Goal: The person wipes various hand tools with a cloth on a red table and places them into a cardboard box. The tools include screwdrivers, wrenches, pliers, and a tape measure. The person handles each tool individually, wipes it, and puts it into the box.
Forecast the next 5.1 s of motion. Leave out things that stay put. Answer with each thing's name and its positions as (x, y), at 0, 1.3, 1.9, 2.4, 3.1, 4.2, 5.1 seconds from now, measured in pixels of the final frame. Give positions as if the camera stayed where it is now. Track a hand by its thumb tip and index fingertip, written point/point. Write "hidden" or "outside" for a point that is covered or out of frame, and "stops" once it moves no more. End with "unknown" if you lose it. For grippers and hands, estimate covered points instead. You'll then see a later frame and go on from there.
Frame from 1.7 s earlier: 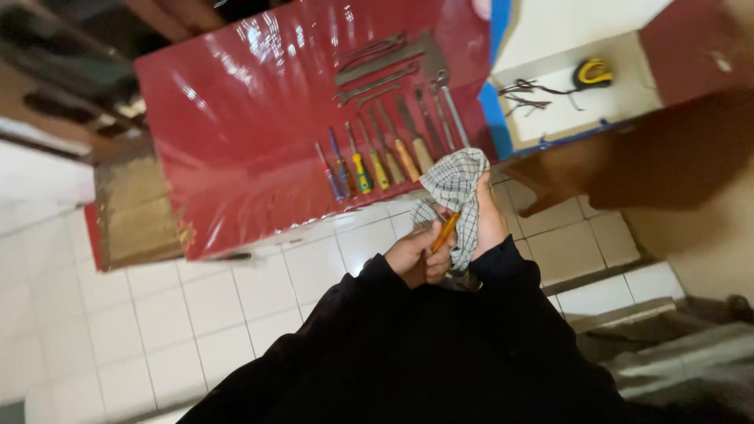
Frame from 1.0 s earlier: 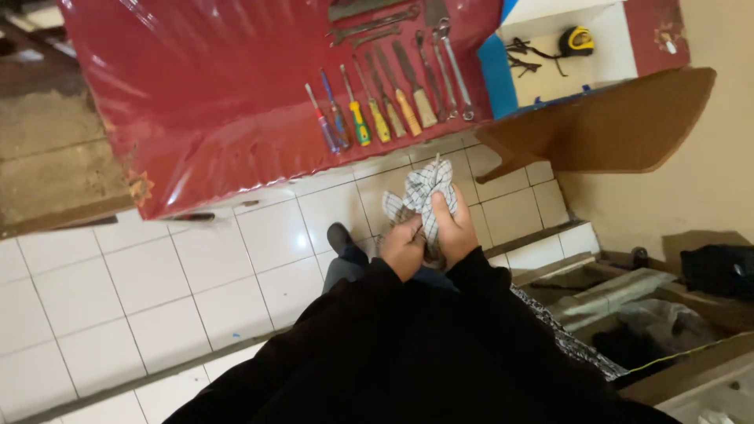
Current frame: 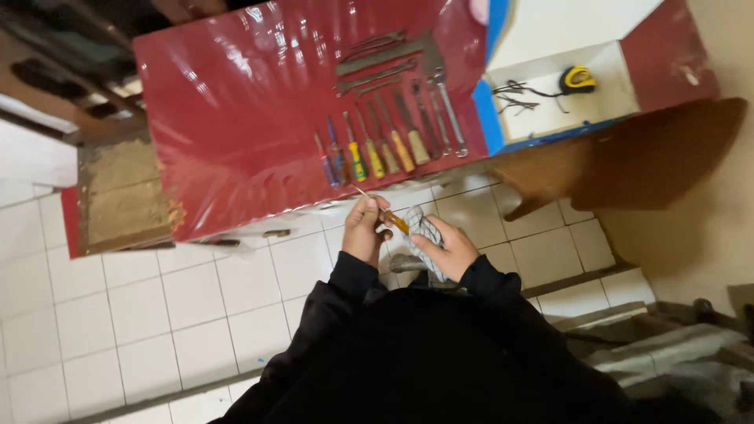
checkered cloth: (425, 236) (500, 139) (465, 143) (449, 130) (410, 135) (415, 68) (415, 50)
small orange screwdriver: (388, 214) (519, 102) stops
screwdriver with blue and red handle: (326, 163) (326, 163) (326, 163) (326, 163) (330, 143) (398, 79) (396, 48)
left hand: (374, 200)/(387, 210) (490, 101)/(486, 107) (444, 143)/(437, 139) (379, 141)/(363, 139) (343, 153)/(324, 151) (402, 91)/(397, 83) (392, 61)/(398, 75)
right hand: (417, 238)/(422, 223) (518, 100)/(518, 122) (456, 120)/(448, 128) (451, 97)/(442, 96) (408, 114)/(408, 117) (417, 34)/(403, 44) (428, 9)/(408, 18)

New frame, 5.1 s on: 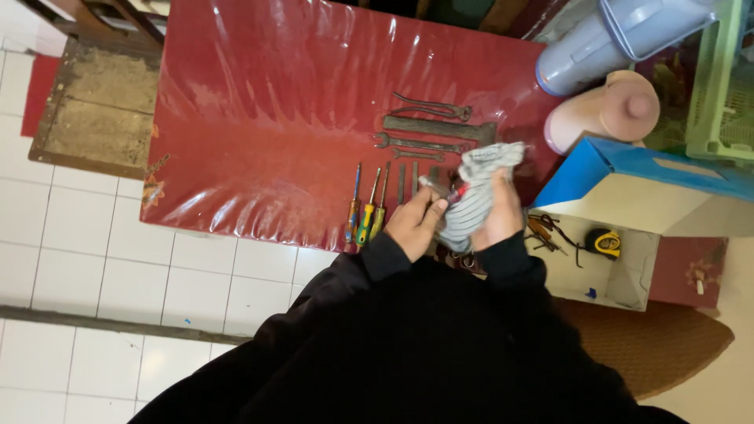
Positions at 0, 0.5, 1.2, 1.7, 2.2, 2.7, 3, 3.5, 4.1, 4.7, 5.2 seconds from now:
checkered cloth: (474, 198) (475, 196) (461, 213) (475, 212) (510, 225) (519, 235) (517, 232) (538, 238) (515, 268) (484, 251) (465, 229)
screwdriver with blue and red handle: (456, 193) (494, 171) (420, 176) (455, 186) (508, 189) (516, 203) (530, 212) (508, 234) (560, 245) (545, 230) (545, 230)
blue-shafted screwdriver with amber handle: (353, 205) (353, 205) (353, 205) (353, 205) (353, 205) (353, 205) (353, 205) (353, 205) (353, 205) (353, 205) (363, 187)
left hand: (445, 203)/(445, 212) (456, 191)/(460, 177) (380, 118)/(401, 140) (461, 134)/(469, 158) (524, 193)/(533, 187) (499, 242)/(502, 232) (508, 245)/(515, 235) (501, 234)/(502, 230) (554, 245)/(560, 235) (439, 209)/(435, 205) (375, 213)/(357, 198)
right hand: (507, 171)/(483, 159) (469, 196)/(467, 178) (453, 222)/(442, 216) (463, 215)/(459, 222) (504, 219)/(494, 208) (508, 227)/(508, 227) (525, 223)/(537, 224) (564, 229)/(546, 223) (547, 245)/(531, 239) (521, 231)/(508, 236) (487, 203)/(465, 202)

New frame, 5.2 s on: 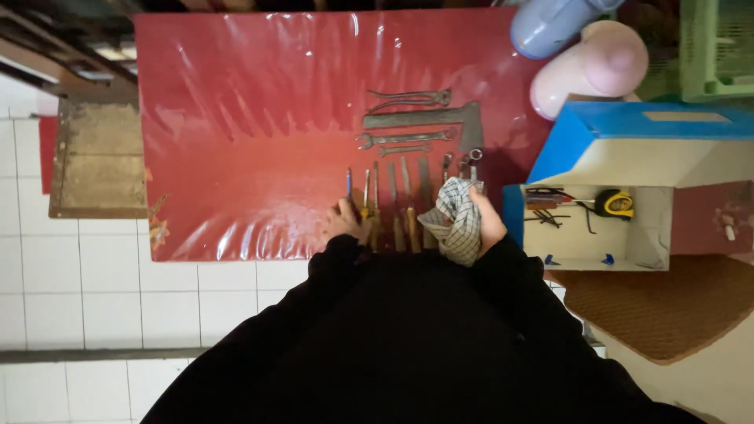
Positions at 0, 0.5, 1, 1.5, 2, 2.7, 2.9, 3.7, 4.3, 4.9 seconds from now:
checkered cloth: (455, 220) (405, 241) (411, 196) (408, 196) (389, 191) (373, 170) (374, 163) (345, 157) (422, 218) (423, 240)
blue-shafted screwdriver with amber handle: (350, 192) (330, 198) (385, 220) (402, 202) (379, 207) (362, 141) (361, 150) (296, 117) (383, 135) (484, 191)
left hand: (366, 216)/(346, 204) (346, 216)/(334, 203) (388, 230)/(390, 202) (376, 208)/(389, 218) (360, 212)/(371, 223) (334, 167)/(337, 149) (319, 166)/(324, 150) (303, 111)/(319, 129) (390, 129)/(397, 147) (411, 185)/(404, 178)
right hand: (473, 190)/(450, 192) (430, 213)/(411, 218) (412, 191)/(405, 186) (411, 186)/(399, 185) (390, 182)/(373, 180) (363, 167)/(348, 154) (361, 171)/(365, 155) (327, 175)/(341, 163) (448, 192)/(422, 191) (468, 222)/(452, 228)

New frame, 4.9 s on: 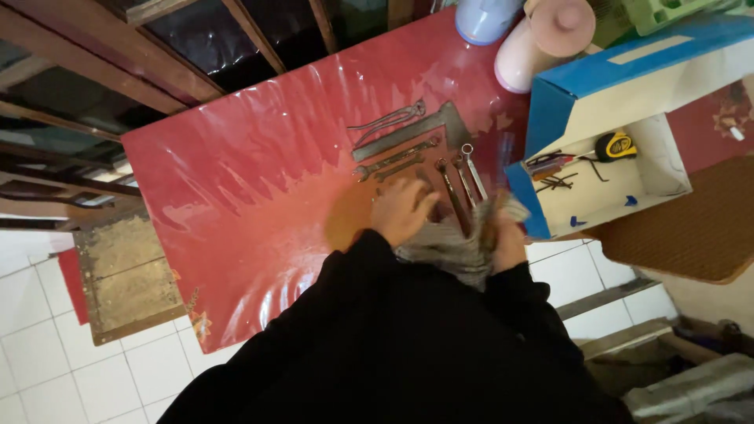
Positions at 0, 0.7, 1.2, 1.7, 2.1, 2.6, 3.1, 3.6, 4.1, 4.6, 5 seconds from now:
checkered cloth: (462, 244) (475, 230) (468, 226) (481, 221) (459, 217) (438, 194) (482, 216) (536, 234) (581, 276) (536, 273) (628, 255)
blue-shafted screwdriver with amber handle: (504, 177) (582, 211) (548, 183) (548, 171) (549, 162) stops
green and yellow screwdriver: (382, 228) (382, 228) (382, 228) (374, 231) (379, 216) (409, 227) (476, 236) (550, 256) (610, 329) (577, 292) (666, 280)
left hand: (435, 197)/(425, 192) (375, 238)/(358, 229) (390, 246)/(375, 244) (388, 241)/(378, 242) (391, 222)/(381, 213) (420, 217)/(418, 211) (454, 229)/(476, 246) (507, 250)/(521, 265) (593, 336)/(581, 318) (563, 312)/(551, 307) (645, 272)/(626, 270)
right hand: (500, 212)/(485, 222) (566, 216)/(552, 221) (536, 188)/(524, 197) (539, 167)/(574, 166) (479, 194)/(480, 188) (433, 184)/(425, 175) (538, 186)/(515, 189) (568, 222)/(534, 219) (675, 269)/(631, 256) (580, 290)/(557, 269) (619, 266)/(610, 252)

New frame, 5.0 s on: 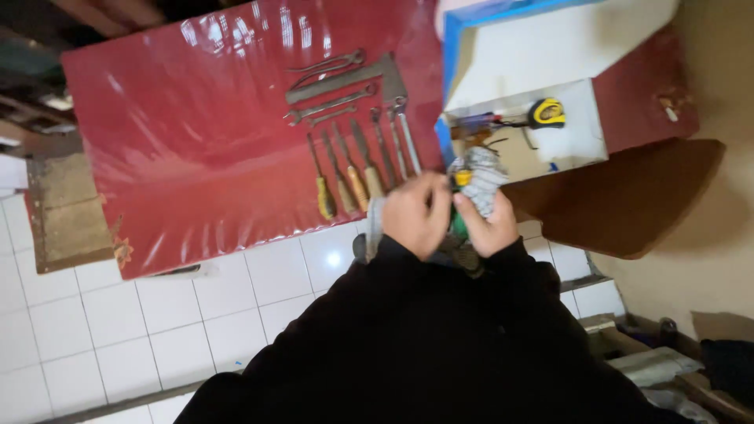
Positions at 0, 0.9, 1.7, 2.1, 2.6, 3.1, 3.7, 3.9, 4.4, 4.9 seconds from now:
checkered cloth: (477, 188) (599, 169) (587, 204) (557, 201) (567, 187) (519, 204) (482, 191) (442, 187) (400, 198) (399, 165)
green and yellow screwdriver: (462, 188) (550, 146) (564, 169) (597, 152) (610, 144) (528, 161) (497, 148) (487, 143) stops
screwdriver with dull yellow handle: (322, 183) (322, 183) (322, 183) (322, 183) (322, 183) (322, 183) (322, 183) (322, 183) (337, 177) (398, 185)
left hand: (450, 184)/(446, 187) (527, 114)/(541, 130) (570, 140)/(567, 158) (536, 160)/(531, 166) (495, 171)/(495, 174) (509, 183)/(510, 184) (423, 189)/(418, 192) (369, 196)/(353, 194) (338, 191)/(322, 187) (371, 186)/(375, 189)
right hand: (466, 197)/(464, 186) (619, 155)/(598, 155) (588, 197)/(566, 187) (613, 148)/(571, 160) (587, 177)/(593, 144) (543, 153)/(526, 160) (494, 152)/(467, 160) (470, 150)/(442, 157) (426, 170)/(404, 171) (415, 146)/(406, 152)

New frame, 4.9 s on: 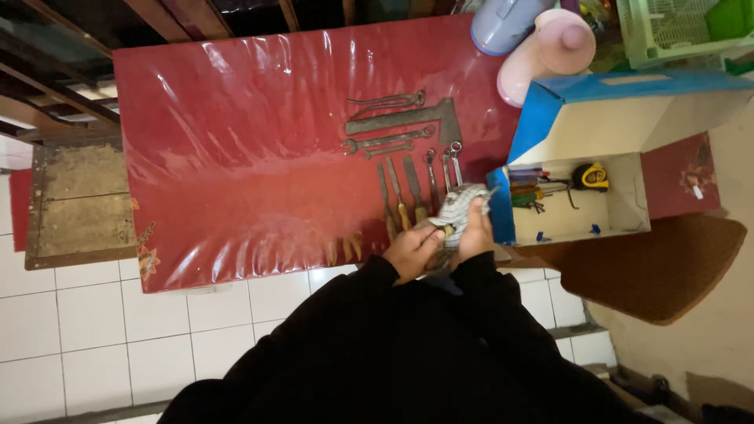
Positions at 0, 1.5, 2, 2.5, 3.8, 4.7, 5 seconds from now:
checkered cloth: (457, 214) (461, 174) (450, 186) (449, 199) (462, 237) (474, 229) (470, 238)
screwdriver with dull yellow handle: (447, 231) (445, 166) (424, 156) (426, 163) (524, 215) (523, 192) (523, 192)
left hand: (441, 236)/(440, 238) (438, 190)/(440, 180) (424, 162)/(440, 160) (433, 173)/(440, 175) (394, 213)/(377, 183) (386, 205)/(370, 194) (386, 212)/(368, 196)
right hand: (480, 200)/(462, 202) (447, 199)/(448, 180) (436, 201)/(435, 181) (437, 205)/(437, 197) (544, 222)/(523, 233) (533, 208)/(510, 209) (517, 224)/(503, 219)

